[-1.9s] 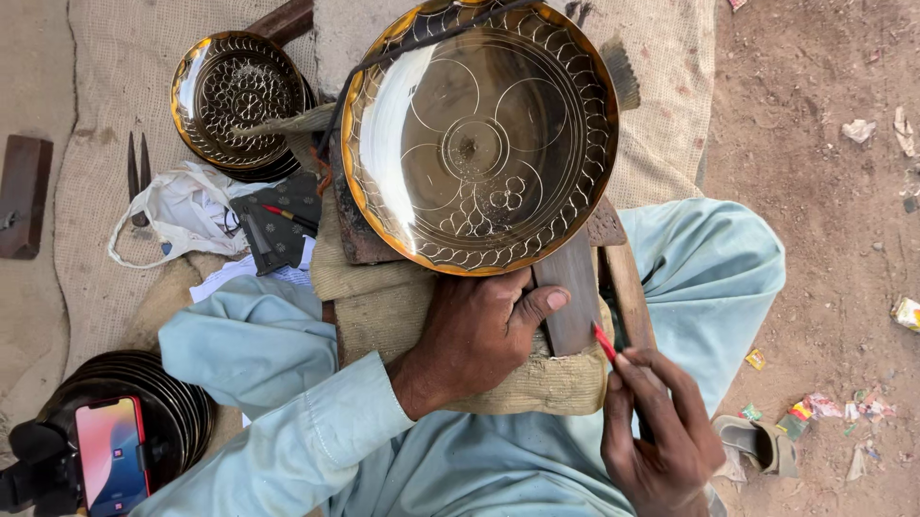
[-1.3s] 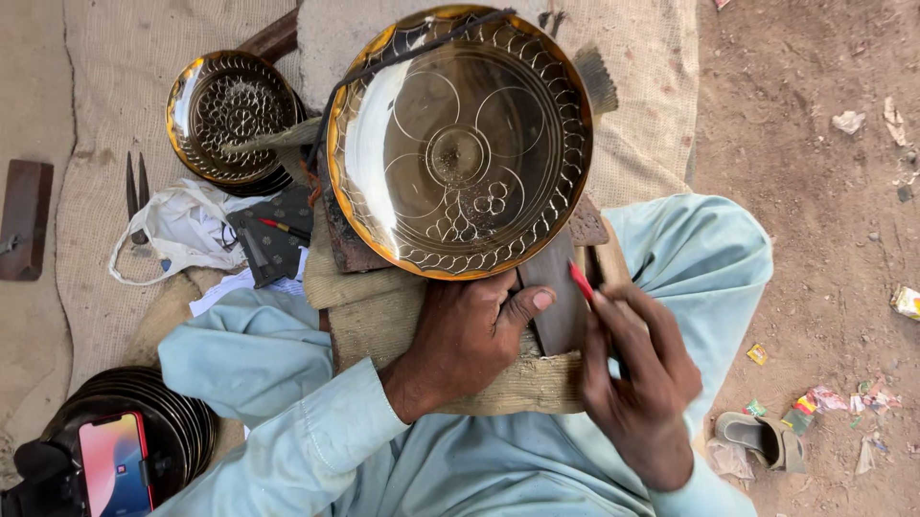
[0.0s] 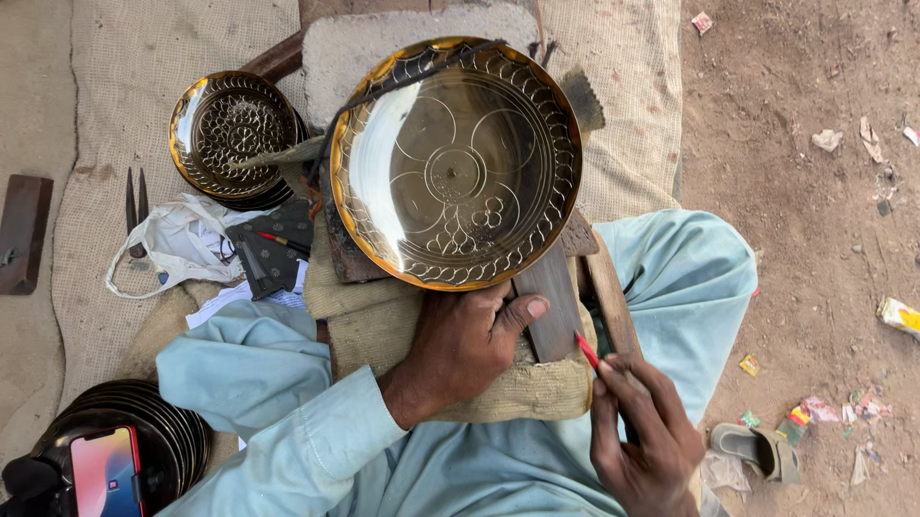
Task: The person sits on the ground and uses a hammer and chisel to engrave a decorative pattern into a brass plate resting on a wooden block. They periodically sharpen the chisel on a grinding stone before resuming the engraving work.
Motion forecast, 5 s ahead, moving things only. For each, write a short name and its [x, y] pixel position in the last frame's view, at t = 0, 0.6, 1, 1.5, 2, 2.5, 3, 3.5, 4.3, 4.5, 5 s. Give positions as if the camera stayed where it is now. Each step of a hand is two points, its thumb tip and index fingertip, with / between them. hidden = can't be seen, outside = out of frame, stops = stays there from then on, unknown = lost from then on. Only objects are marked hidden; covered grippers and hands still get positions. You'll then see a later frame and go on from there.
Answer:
red-tipped chisel with wooden handle: [604, 375] [596, 335] [604, 368] [604, 369] [603, 372] [600, 367] [624, 377] [588, 376] [574, 315] [581, 354] [586, 367]
left hand: [540, 302]/[524, 294] [543, 298]/[520, 294] [538, 300]/[524, 288] [541, 301]/[532, 273] [542, 301]/[527, 287] [532, 301]/[527, 265] [530, 293]/[532, 273] [524, 290]/[531, 264] stops
right hand: [597, 371]/[603, 352] [594, 337]/[596, 317] [598, 366]/[604, 346] [602, 370]/[607, 350] [599, 370]/[604, 350] [593, 363]/[597, 343] [614, 369]/[618, 348] [586, 390]/[589, 365] [574, 341]/[573, 311] [581, 372]/[582, 342] [583, 377]/[584, 345]

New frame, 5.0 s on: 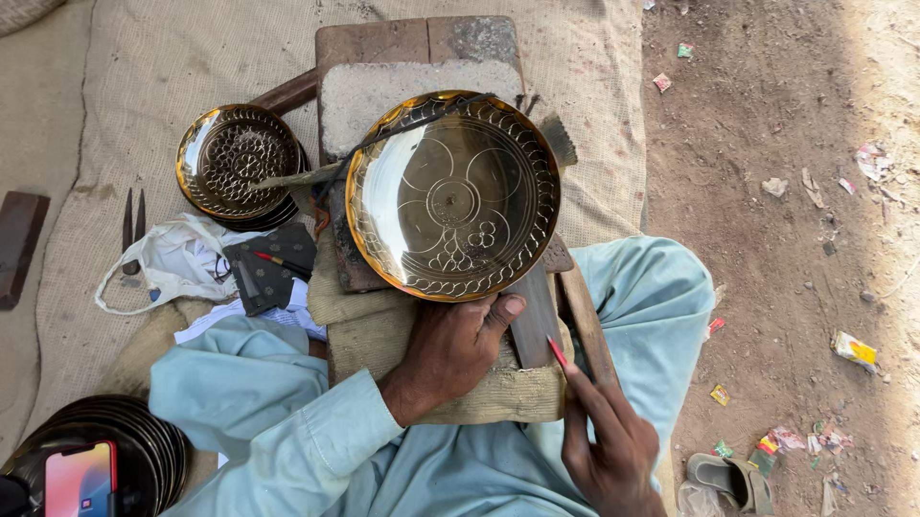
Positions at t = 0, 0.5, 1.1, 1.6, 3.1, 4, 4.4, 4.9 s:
red-tipped chisel with wooden handle: [572, 376] [577, 383] [571, 354] [568, 347] [557, 322] [653, 345] [626, 301] [619, 295]
gray rectangular sharpening stone: [533, 316] [537, 315] [537, 314] [537, 316] [533, 324] [525, 373] outside [211, 462]
left hand: [517, 300]/[522, 276] [521, 300]/[523, 277] [520, 301]/[521, 283] [522, 304]/[524, 283] [520, 308]/[522, 288] [492, 349]/[489, 387] outside [236, 464]/[218, 457]
right hand: [569, 387]/[570, 355] [573, 392]/[574, 362] [572, 373]/[569, 344] [573, 369]/[568, 336] [565, 354]/[561, 321] [647, 340]/[646, 321] [610, 301]/[612, 295] [613, 277]/[611, 278]

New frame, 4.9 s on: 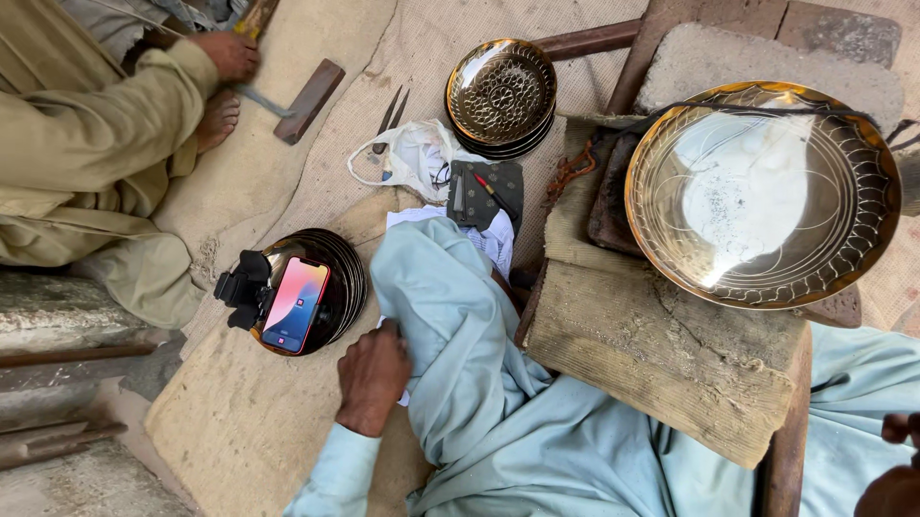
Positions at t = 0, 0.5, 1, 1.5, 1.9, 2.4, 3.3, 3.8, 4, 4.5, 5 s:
large engraved brass plate: [762, 195] [774, 201] [725, 268] [741, 287] [741, 287] [741, 287] [710, 281] [753, 289] stops
red-tipped chisel with wooden handle: [886, 397] [894, 385] [904, 369] outside outside outside [731, 254] [609, 210] [611, 228] [814, 302] [807, 322]
gray rectangular sharpening stone: [390, 332] hidden hidden hidden hidden hidden hidden hidden hidden [464, 408] [464, 408]
long wooden mallet stick: [786, 438] [786, 438] [786, 438] [786, 438] [786, 438] [786, 438] [786, 438] [786, 438] [810, 451] [913, 445] outside
dark holding cord: [747, 109] [747, 109] [748, 144] [749, 179] [742, 217] stops
left hand: [405, 344]/[394, 331] [613, 191]/[582, 155] [609, 278]/[596, 253] [603, 202]/[628, 149] [618, 166]/[605, 160] [634, 212]/[622, 175] [576, 273]/[563, 268] [602, 234]/[608, 210] [639, 285]/[638, 224] [763, 316]/[861, 285] [753, 323]/[862, 309]
right hand: [885, 373]/[872, 372] [888, 278]/[871, 280] [809, 340]/[882, 403] outside/[856, 180] outside/[885, 256] outside [795, 351]/[835, 333] [758, 399]/[808, 385] [816, 426]/[854, 412] [858, 482]/[851, 468] [900, 446]/outside

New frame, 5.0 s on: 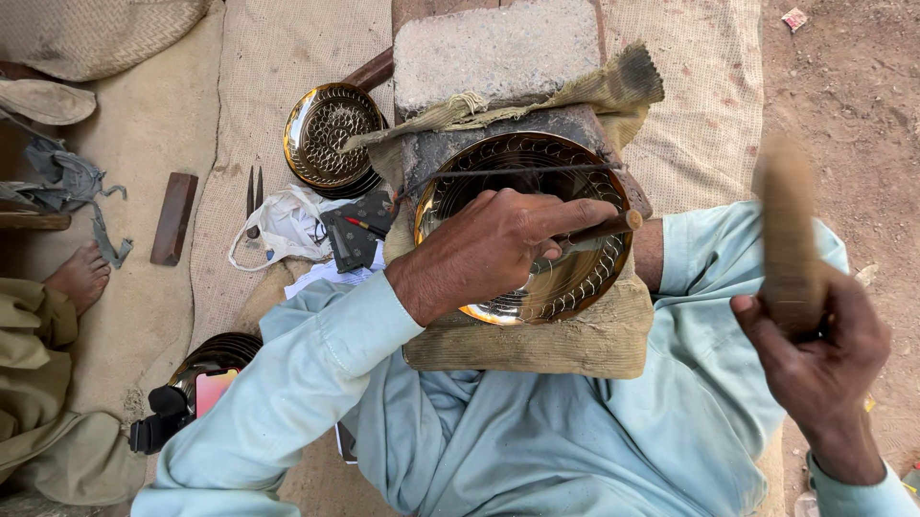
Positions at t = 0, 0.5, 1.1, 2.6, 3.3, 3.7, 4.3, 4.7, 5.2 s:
red-tipped chisel with wooden handle: [592, 233] [575, 215] [518, 212] [609, 267] [540, 211] [497, 231] [532, 215] [580, 233] [478, 227]
long wooden mallet stick: [789, 244] [783, 127] [593, 106] [724, 294] [631, 154] [573, 162] [619, 103] [743, 185] [576, 159]
left hand: [561, 251]/[618, 204] [544, 239]/[584, 189] [523, 242]/[512, 183] [549, 250]/[643, 254] [515, 242]/[536, 174] [515, 247]/[488, 209] [534, 245]/[529, 183] [533, 250]/[588, 203] [511, 237]/[472, 210]
right hand: [744, 296]/[789, 286] [728, 224]/[745, 169] [698, 167]/[678, 101] [685, 287]/[705, 285] [722, 189]/[724, 168] [700, 156]/[679, 129] [697, 175]/[693, 144] [716, 246]/[723, 232] [674, 196]/[673, 120]

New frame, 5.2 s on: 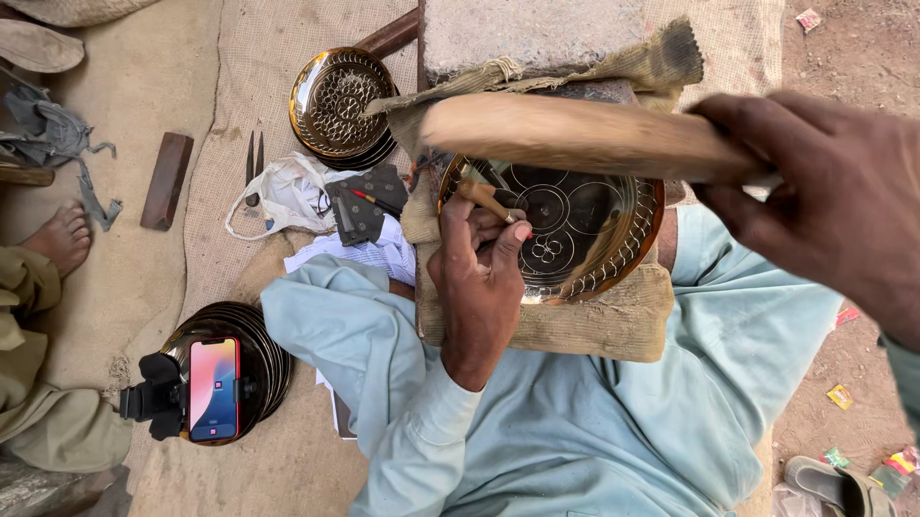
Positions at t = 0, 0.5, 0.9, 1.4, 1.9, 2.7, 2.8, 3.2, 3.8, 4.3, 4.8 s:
red-tipped chisel with wooden handle: [496, 208] [515, 206] [548, 199] [590, 225] [539, 187] [473, 214] [478, 219] [485, 216] [547, 204] [602, 265] [590, 319]
long wooden mallet stick: [611, 139] [600, 144] [661, 165] [692, 242] [712, 167] [516, 140] [537, 141] [567, 139] [658, 182] [714, 292] [713, 380]
left hand: [530, 220]/[491, 190] [530, 217]/[500, 172] [547, 222]/[548, 157] [553, 242]/[618, 197] [530, 224]/[538, 155] [503, 223]/[466, 203] [504, 222]/[466, 200] [512, 225]/[472, 194] [521, 234]/[540, 169] [542, 261]/[616, 253] [559, 293]/[605, 318]
right hand: [701, 184]/[708, 105] [696, 147]/[667, 88] [728, 205]/[743, 147] [706, 279]/[744, 260] [717, 230]/[762, 189] [614, 133]/[567, 67] [612, 132]/[563, 72] [659, 136]/[626, 82] [716, 221]/[734, 164] [685, 298]/[716, 285] [675, 292]/[716, 293]

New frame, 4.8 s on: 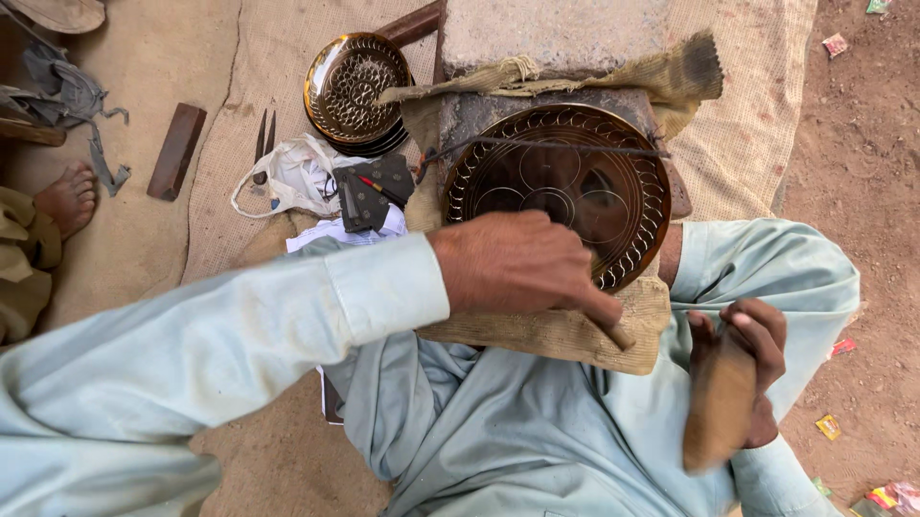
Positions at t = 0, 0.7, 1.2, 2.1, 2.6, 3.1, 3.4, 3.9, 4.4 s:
red-tipped chisel with wooden handle: [604, 322] [493, 234] [493, 226] [601, 210] [616, 277] [640, 269] [629, 247] [508, 219] [522, 219]
long wooden mallet stick: [722, 395] [605, 166] [651, 90] [754, 221] [685, 311] [767, 325] [743, 283] [661, 156] [548, 142]
left hand: [573, 292]/[619, 323] [524, 239]/[474, 216] [523, 235]/[477, 201] [567, 242]/[614, 179] [553, 263]/[642, 265] [589, 270]/[688, 261] [584, 261]/[667, 228] [545, 236]/[504, 205] [553, 236]/[512, 195]
right hand: [690, 302]/[734, 307] [703, 168]/[675, 86] [649, 164]/[600, 76] [757, 260]/[780, 221] [703, 314]/[730, 292] [720, 314]/[759, 291] [719, 295]/[751, 265] [732, 205]/[732, 122] [667, 166]/[648, 85]

